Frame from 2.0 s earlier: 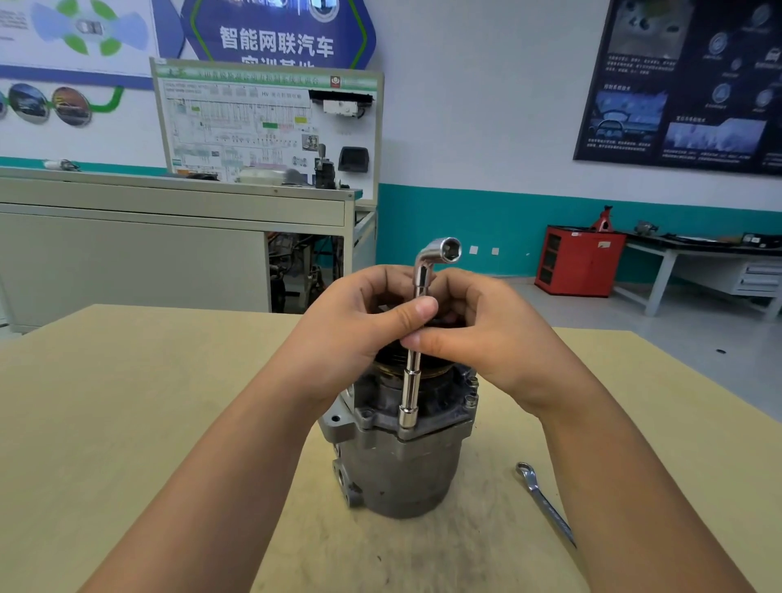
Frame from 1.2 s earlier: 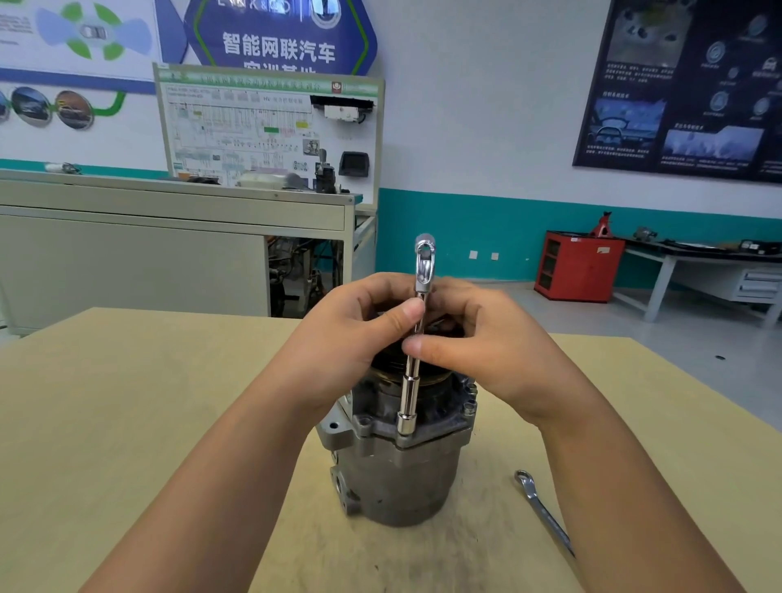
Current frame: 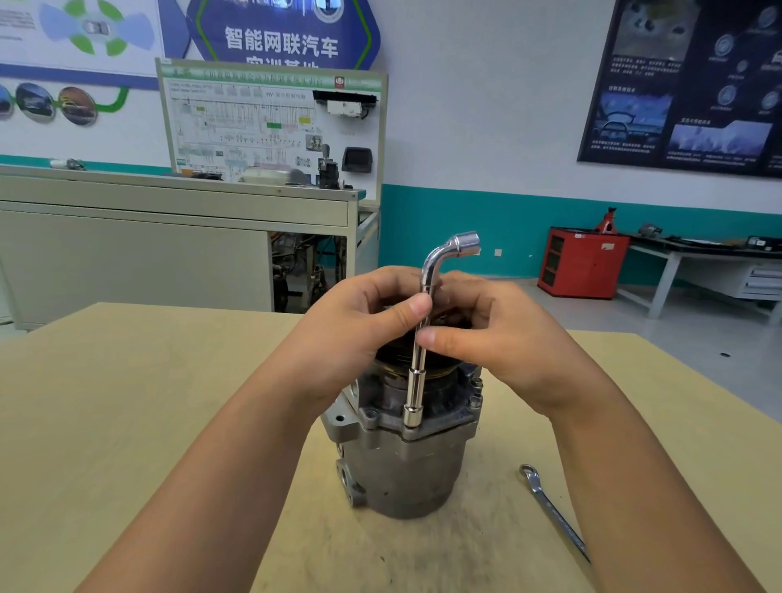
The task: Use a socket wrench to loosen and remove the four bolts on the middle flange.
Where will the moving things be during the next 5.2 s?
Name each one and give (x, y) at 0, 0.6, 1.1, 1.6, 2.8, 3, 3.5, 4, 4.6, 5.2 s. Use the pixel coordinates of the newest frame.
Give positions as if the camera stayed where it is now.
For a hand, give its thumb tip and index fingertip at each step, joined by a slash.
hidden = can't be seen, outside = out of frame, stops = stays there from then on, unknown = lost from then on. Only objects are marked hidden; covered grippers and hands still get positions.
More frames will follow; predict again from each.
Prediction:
left hand: (431, 303)/(445, 301) (453, 321)/(430, 315) (430, 297)/(457, 289) (437, 312)/(426, 311) (440, 305)/(452, 291) (432, 305)/(456, 293) (436, 309)/(440, 298) (439, 308)/(441, 294) (430, 300)/(451, 293) (442, 307)/(440, 303)
right hand: (411, 336)/(395, 312) (404, 352)/(424, 335) (413, 339)/(398, 319) (399, 348)/(408, 317) (405, 339)/(402, 307) (413, 336)/(398, 296) (399, 338)/(398, 305) (400, 340)/(415, 321) (411, 331)/(393, 307) (407, 336)/(406, 315)

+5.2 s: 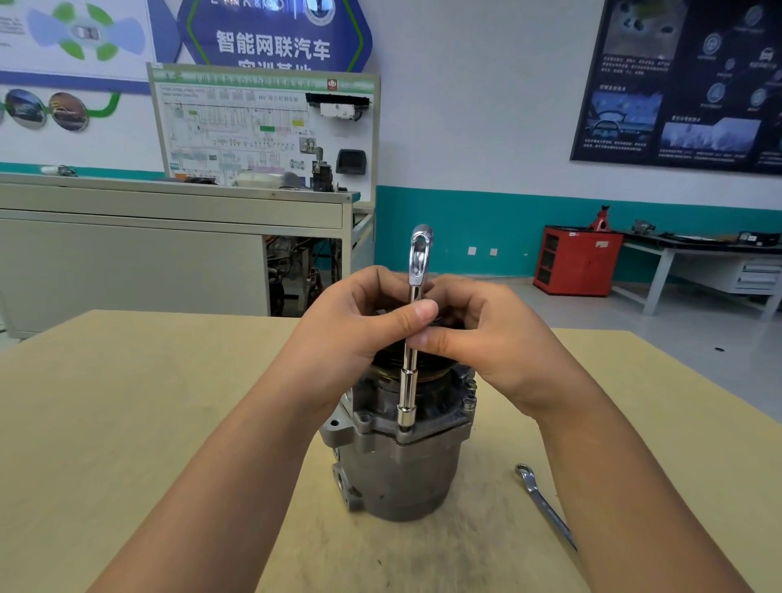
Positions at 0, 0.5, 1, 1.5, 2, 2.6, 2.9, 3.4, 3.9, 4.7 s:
left hand: (432, 311)/(430, 308) (423, 304)/(442, 292) (433, 321)/(429, 307) (416, 301)/(442, 294) (427, 315)/(429, 308) (419, 309)/(445, 295) (420, 307)/(441, 298) (432, 317)/(424, 317) (430, 306)/(443, 294) (433, 315)/(428, 307)
right hand: (399, 340)/(398, 319) (411, 331)/(389, 305) (395, 351)/(410, 329) (410, 335)/(390, 314) (396, 352)/(402, 324) (409, 335)/(388, 306) (409, 335)/(390, 317) (397, 349)/(405, 322) (401, 342)/(394, 320) (395, 346)/(401, 328)

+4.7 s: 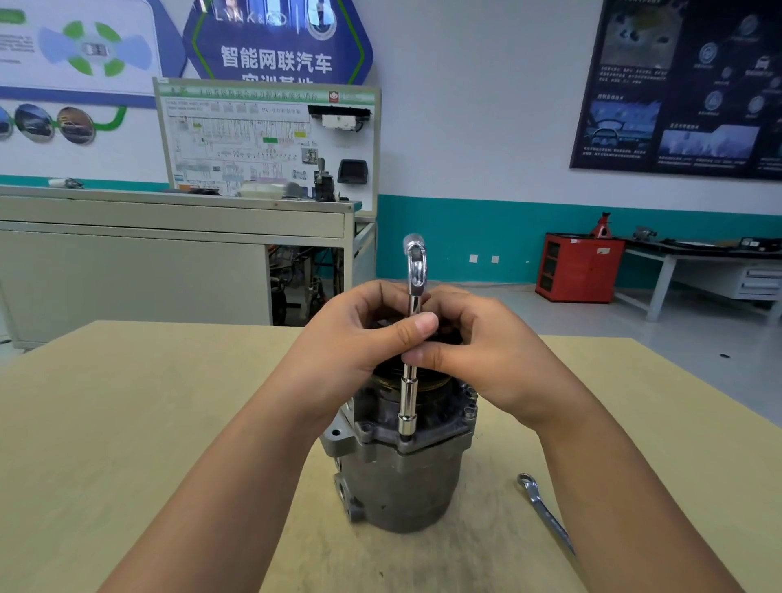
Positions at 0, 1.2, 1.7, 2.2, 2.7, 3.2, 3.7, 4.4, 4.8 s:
L-shaped chrome socket wrench: (412, 339) (435, 319) (432, 323) (430, 324) (430, 326) (426, 327) (429, 333) (486, 332) (480, 333)
dark flange bolt: (406, 439) (407, 431) (406, 431) (398, 425) (277, 493) (254, 511) (240, 515) stops
left hand: (432, 326)/(427, 317) (413, 390)/(410, 393) (408, 412)/(419, 407) (406, 401)/(409, 401) (289, 472)/(281, 470) (263, 484)/(241, 486) (239, 482)/(219, 481) (304, 389)/(293, 417) (375, 457)/(343, 397)
right hand: (394, 356)/(401, 338) (428, 318)/(414, 319) (426, 324)/(408, 323) (426, 325)/(408, 325) (417, 326)/(407, 328) (416, 331)/(403, 330) (412, 337)/(405, 322) (464, 306)/(472, 294) (456, 300)/(472, 289)

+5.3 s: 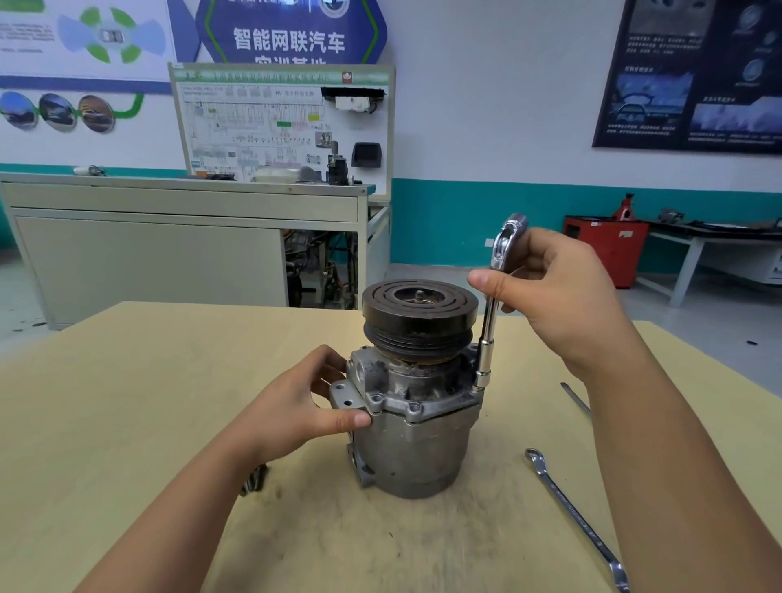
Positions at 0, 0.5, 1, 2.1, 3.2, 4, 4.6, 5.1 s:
L-shaped chrome socket wrench: (492, 306) (479, 310) (449, 314) stops
left hand: (378, 419)/(351, 375) (357, 393)/(356, 360) (345, 375)/(351, 351) (465, 274)/(461, 279) (466, 289)/(461, 281) (468, 283)/(468, 280) (466, 282)/(463, 281) (472, 279)/(459, 276)
right hand: (462, 269)/(482, 258) (454, 263)/(479, 268) (426, 277)/(445, 285) (431, 317)/(447, 313) (441, 321)/(458, 314) (438, 318)/(447, 301) (446, 319)/(439, 294) (438, 317)/(438, 302)

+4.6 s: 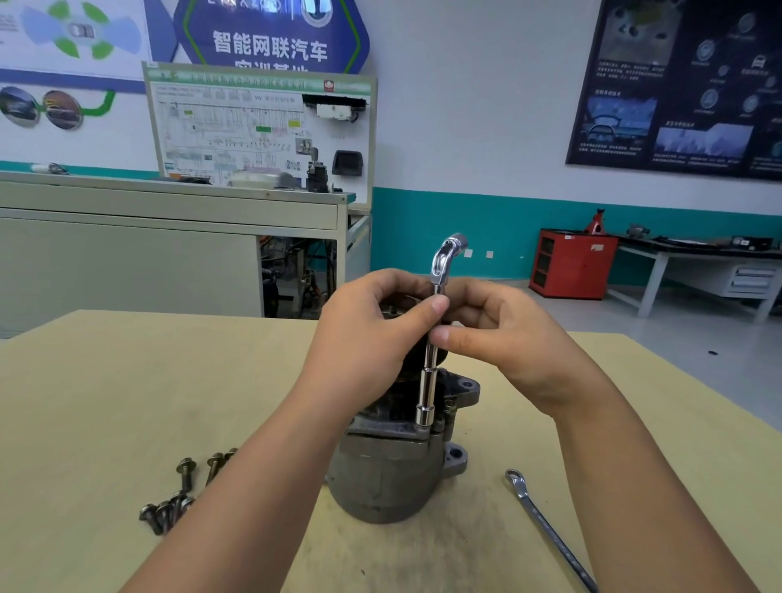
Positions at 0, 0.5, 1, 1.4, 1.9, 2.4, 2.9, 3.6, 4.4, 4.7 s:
L-shaped chrome socket wrench: (433, 335) (430, 333) (431, 334) (430, 334) (433, 335) (433, 333) (432, 334) (430, 330) (427, 330) (416, 313)
left hand: (446, 297)/(443, 295) (453, 294)/(439, 290) (441, 295)/(445, 286) (443, 295)/(450, 289) (452, 304)/(440, 303) (444, 300)/(454, 290) (443, 307)/(447, 300) (451, 310)/(440, 307) (436, 301)/(440, 293) (414, 285)/(434, 282)
right hand: (425, 335)/(418, 309) (417, 333)/(417, 318) (422, 331)/(416, 312) (415, 332)/(424, 323) (416, 344)/(427, 319) (422, 333)/(411, 309) (421, 334)/(413, 313) (422, 335)/(415, 321) (419, 332)/(408, 312) (430, 311)/(411, 308)

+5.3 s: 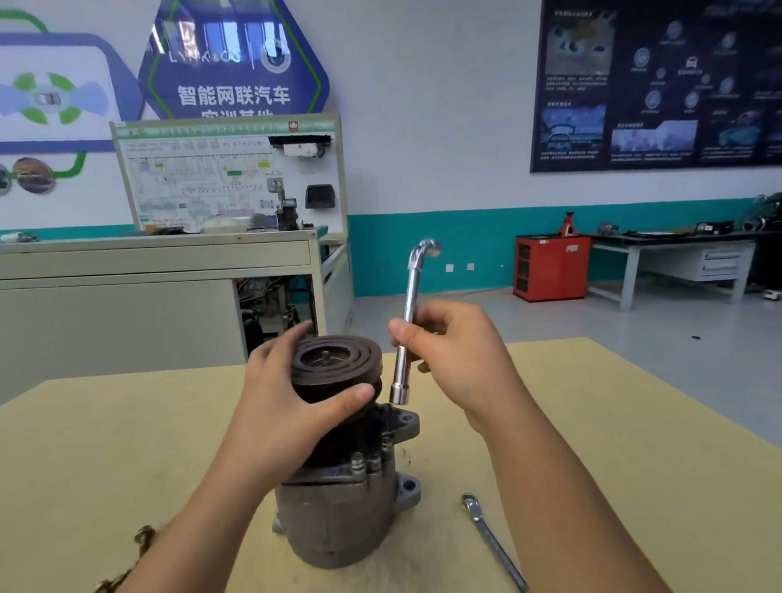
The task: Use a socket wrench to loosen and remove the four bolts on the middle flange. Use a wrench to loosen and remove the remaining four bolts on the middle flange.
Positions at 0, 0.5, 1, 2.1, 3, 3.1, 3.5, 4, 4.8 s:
L-shaped chrome socket wrench: (407, 322) (495, 457) (510, 519) hidden hidden hidden outside outside hidden
double-ended ring wrench: (501, 554) (501, 554) (501, 554) (469, 527) (433, 478) (436, 486) (417, 491) (405, 497) (448, 451)
left hand: (382, 384)/(314, 314) (358, 400)/(310, 327) (360, 396)/(313, 333) (356, 502)/(273, 386) (355, 489)/(272, 407) stops
right hand: (388, 316)/(388, 332) (479, 449)/(501, 468) (495, 513)/(507, 509) (445, 494)/(428, 492) (361, 453)/(354, 431) (365, 453)/(359, 433) (360, 469)/(355, 458) (357, 476)/(350, 464) (392, 458)/(379, 450)

